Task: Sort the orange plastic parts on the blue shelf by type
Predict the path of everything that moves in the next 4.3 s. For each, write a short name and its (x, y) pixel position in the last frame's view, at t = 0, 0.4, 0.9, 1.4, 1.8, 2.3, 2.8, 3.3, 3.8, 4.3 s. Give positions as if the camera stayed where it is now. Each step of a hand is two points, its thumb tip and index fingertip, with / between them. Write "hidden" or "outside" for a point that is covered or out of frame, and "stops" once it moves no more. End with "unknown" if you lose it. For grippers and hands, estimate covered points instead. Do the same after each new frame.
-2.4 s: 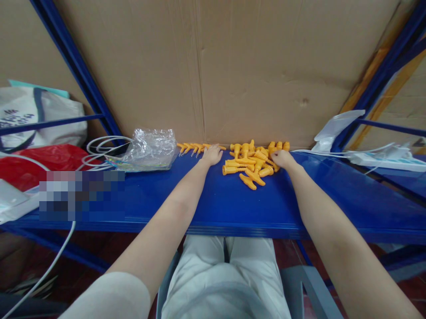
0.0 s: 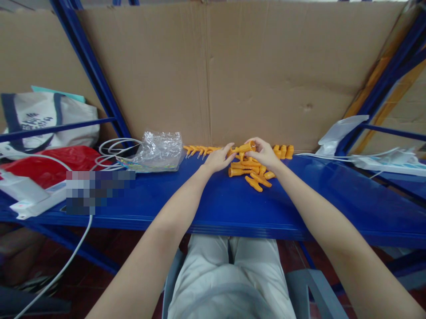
orange corkscrew sheath: (247, 147) (243, 150) (242, 150) (242, 151) (244, 153) (250, 159) stops
orange T-handle corkscrew: (232, 152) (228, 152) (226, 151) (228, 152) (230, 151) (239, 153) stops
left hand: (234, 154)/(233, 144) (228, 155)/(225, 145) (224, 153)/(222, 142) (226, 153)/(224, 141) (228, 153)/(228, 139) (235, 151)/(243, 136) (234, 149)/(246, 133) (235, 155)/(239, 141) (235, 150)/(247, 132) (237, 155)/(240, 138)
right hand: (243, 153)/(247, 145) (239, 156)/(241, 148) (238, 149)/(240, 151) (239, 148)/(247, 154) (240, 153)/(249, 154) (241, 170)/(253, 170) (248, 159)/(249, 161) (249, 161)/(251, 157) (250, 164)/(253, 169) (253, 158)/(254, 157)

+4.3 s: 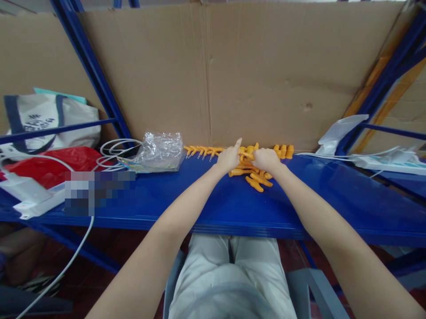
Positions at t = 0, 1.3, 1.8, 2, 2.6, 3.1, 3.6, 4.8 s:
right hand: (253, 158)/(254, 156) (251, 160)/(253, 158) (249, 159)/(251, 156) (244, 161)/(247, 160) (250, 156)/(251, 152) (250, 157)/(251, 153) (251, 158)/(251, 154) (245, 164)/(245, 169)

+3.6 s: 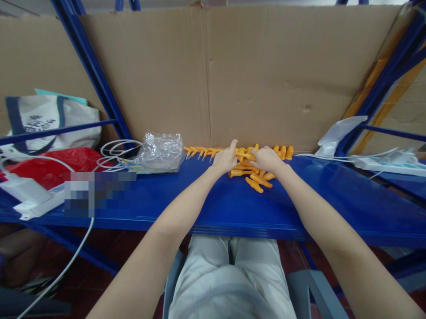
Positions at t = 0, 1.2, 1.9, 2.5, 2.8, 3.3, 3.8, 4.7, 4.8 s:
orange T-handle corkscrew: (238, 153) (238, 155) (238, 157) (240, 157) (238, 157) (238, 159) (239, 157) (232, 159) (231, 160)
left hand: (232, 156)/(235, 140) (230, 152)/(244, 137) (230, 161)/(237, 143) (231, 158)/(239, 146) (230, 160)/(238, 149) (231, 163)/(237, 154) (234, 160)/(239, 152) (227, 163)/(232, 154) (227, 163)/(232, 155)
right hand: (251, 159)/(251, 155) (245, 165)/(245, 170) (249, 160)/(249, 159) (248, 162)/(250, 160) (247, 160)/(249, 159) (249, 160)/(251, 158) (251, 159)/(252, 158) (243, 162)/(244, 157) (244, 162)/(245, 158)

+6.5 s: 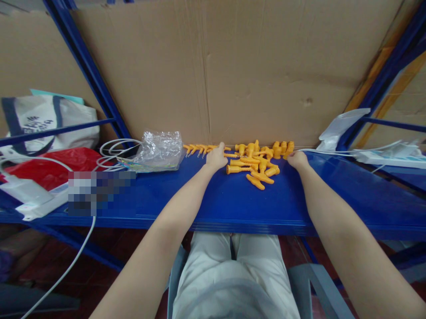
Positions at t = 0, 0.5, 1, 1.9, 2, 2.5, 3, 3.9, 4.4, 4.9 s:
orange T-handle corkscrew: (227, 155) (225, 151) (219, 150) (213, 141) (218, 139) (222, 142) (223, 146) (218, 146) stops
left hand: (222, 158)/(224, 149) (228, 152)/(223, 154) (218, 150)/(217, 152) (216, 139)/(216, 146) (213, 133)/(216, 138) (221, 153)/(220, 151) (225, 157)/(226, 150) (216, 155)/(218, 154) stops
right hand: (287, 156)/(284, 155) (282, 160)/(281, 156) stops

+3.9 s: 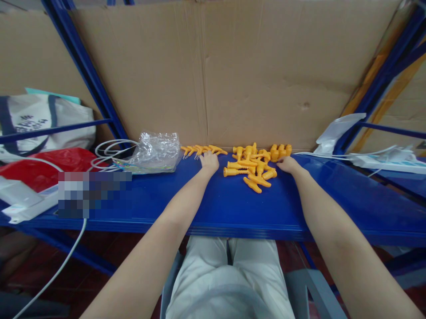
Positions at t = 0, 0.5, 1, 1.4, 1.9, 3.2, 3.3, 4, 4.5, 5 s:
orange corkscrew sheath: hidden hidden hidden hidden hidden (249, 154) (250, 155) (247, 153) (242, 159) (246, 152)
orange T-handle corkscrew: hidden hidden hidden hidden hidden hidden hidden (239, 151) (235, 157) (227, 152)
left hand: (214, 157)/(216, 156) (214, 158)/(215, 157) (215, 159)/(215, 157) (215, 158)/(218, 158) (217, 159)/(219, 158) (223, 160)/(229, 156) (223, 159)/(230, 156) (237, 157)/(239, 145) (236, 162)/(237, 147) (226, 154)/(225, 139)
right hand: (276, 164)/(273, 164) (276, 164)/(274, 164) (276, 164)/(274, 164) (276, 164)/(274, 163) (276, 164)/(274, 163) (255, 160)/(243, 160) (256, 160)/(244, 160) (248, 155)/(242, 153) (240, 160)/(239, 160) (239, 150)/(243, 151)

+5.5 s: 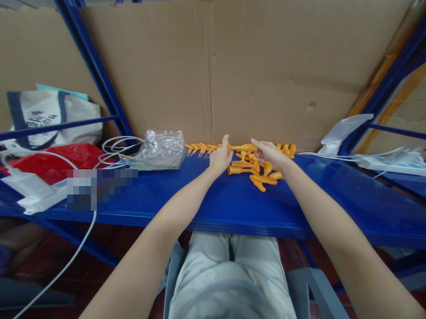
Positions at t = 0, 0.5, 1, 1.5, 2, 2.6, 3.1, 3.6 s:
orange corkscrew sheath: (248, 147) (247, 147) (246, 146) (250, 157) (247, 155) (252, 152) (294, 144) (294, 155)
left hand: (229, 150)/(226, 135) (227, 151)/(223, 136) (227, 152)/(224, 138) (233, 149)/(238, 134) (230, 152)/(234, 137) (224, 152)/(222, 141) (225, 150)/(222, 147) (222, 154)/(222, 154)
right hand: (247, 138)/(255, 148) (246, 149)/(247, 146) (247, 149)/(246, 143) (241, 164)/(253, 165) (244, 159)/(247, 157) (248, 155)/(249, 152) (288, 144)/(291, 145) (294, 159)/(299, 154)

